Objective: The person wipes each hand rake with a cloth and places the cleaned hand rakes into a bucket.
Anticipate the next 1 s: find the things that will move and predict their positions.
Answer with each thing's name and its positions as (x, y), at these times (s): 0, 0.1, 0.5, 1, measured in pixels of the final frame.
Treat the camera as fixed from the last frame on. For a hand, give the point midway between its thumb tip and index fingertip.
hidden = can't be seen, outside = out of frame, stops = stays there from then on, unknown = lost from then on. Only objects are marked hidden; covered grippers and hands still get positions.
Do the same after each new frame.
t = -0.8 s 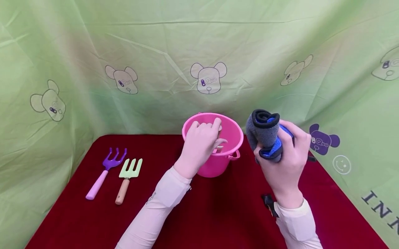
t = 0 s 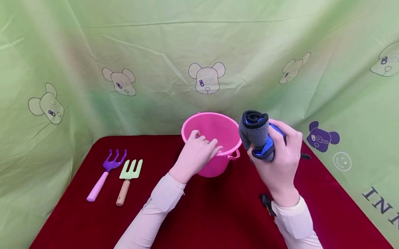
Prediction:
left hand: (218, 150) (218, 150) (218, 149) (199, 145)

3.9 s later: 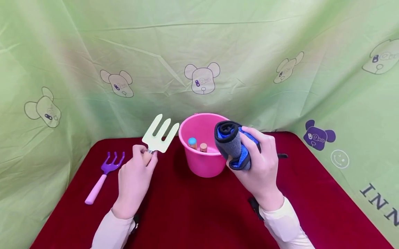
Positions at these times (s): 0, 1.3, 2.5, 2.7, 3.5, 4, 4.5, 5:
blue and gray cloth: (233, 144) (215, 156) (218, 155) (220, 154) (225, 151) (227, 150) stops
green hand rake with wooden handle: (151, 150) (218, 142) (224, 140) (225, 140) (230, 136) (231, 135) (239, 130) (240, 129)
left hand: (152, 154) (206, 165) (216, 165) (214, 164) (215, 164) (216, 166) stops
right hand: (238, 144) (214, 160) (216, 159) (218, 157) (225, 155) (229, 154) stops

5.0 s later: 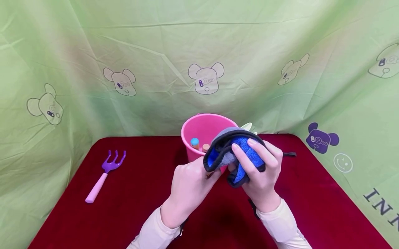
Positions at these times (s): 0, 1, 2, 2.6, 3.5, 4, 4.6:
blue and gray cloth: (235, 153) (255, 143) (277, 139) (255, 155) (218, 162) (220, 161) (223, 159)
green hand rake with wooden handle: (244, 131) (220, 161) (212, 153) (212, 151) (223, 141) (226, 141) (232, 137)
left hand: (222, 169) (221, 168) (215, 155) (214, 155) (212, 167) (216, 165) (220, 169)
right hand: (238, 156) (259, 143) (281, 140) (260, 160) (219, 166) (220, 164) (225, 162)

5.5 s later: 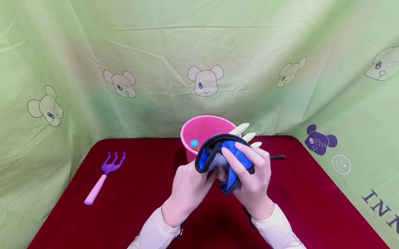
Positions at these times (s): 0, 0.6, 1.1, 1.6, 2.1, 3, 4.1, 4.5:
blue and gray cloth: (224, 158) (225, 157) (226, 158) (228, 157) (232, 155) (248, 147) (262, 138) (270, 134)
green hand rake with wooden handle: (235, 136) (236, 136) (237, 136) (239, 135) (244, 131) (219, 160) (218, 159) (218, 158)
right hand: (227, 160) (227, 158) (228, 161) (230, 159) (234, 156) (249, 145) (266, 135) (273, 131)

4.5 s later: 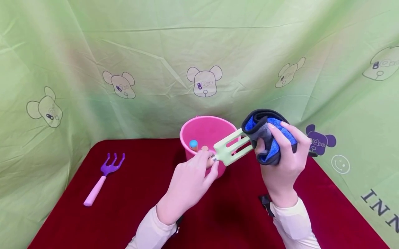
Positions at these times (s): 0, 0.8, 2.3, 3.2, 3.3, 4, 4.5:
blue and gray cloth: (269, 134) (264, 140) (251, 145) (222, 152) (222, 153) (227, 151) (232, 148)
green hand rake with wooden handle: (217, 158) (212, 158) (214, 155) (229, 132) (230, 132) (209, 163) (214, 158)
right hand: (272, 130) (270, 138) (254, 145) (224, 154) (225, 154) (230, 151) (236, 147)

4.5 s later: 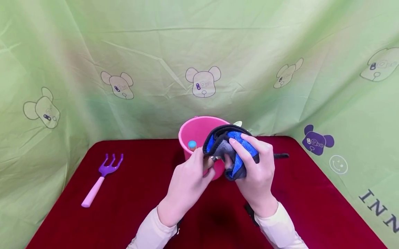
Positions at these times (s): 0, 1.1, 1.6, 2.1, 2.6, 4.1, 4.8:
blue and gray cloth: (231, 149) (251, 138) (252, 138) (249, 138) (246, 140) (242, 143) (238, 146)
green hand rake with wooden handle: (213, 159) (217, 137) (221, 140) (221, 150) (223, 150) (223, 151) hidden
left hand: (214, 160) (214, 141) (226, 138) (226, 152) (226, 154) (139, 167) (101, 184)
right hand: (235, 148) (254, 136) (255, 136) (252, 137) (250, 138) (247, 142) (243, 145)

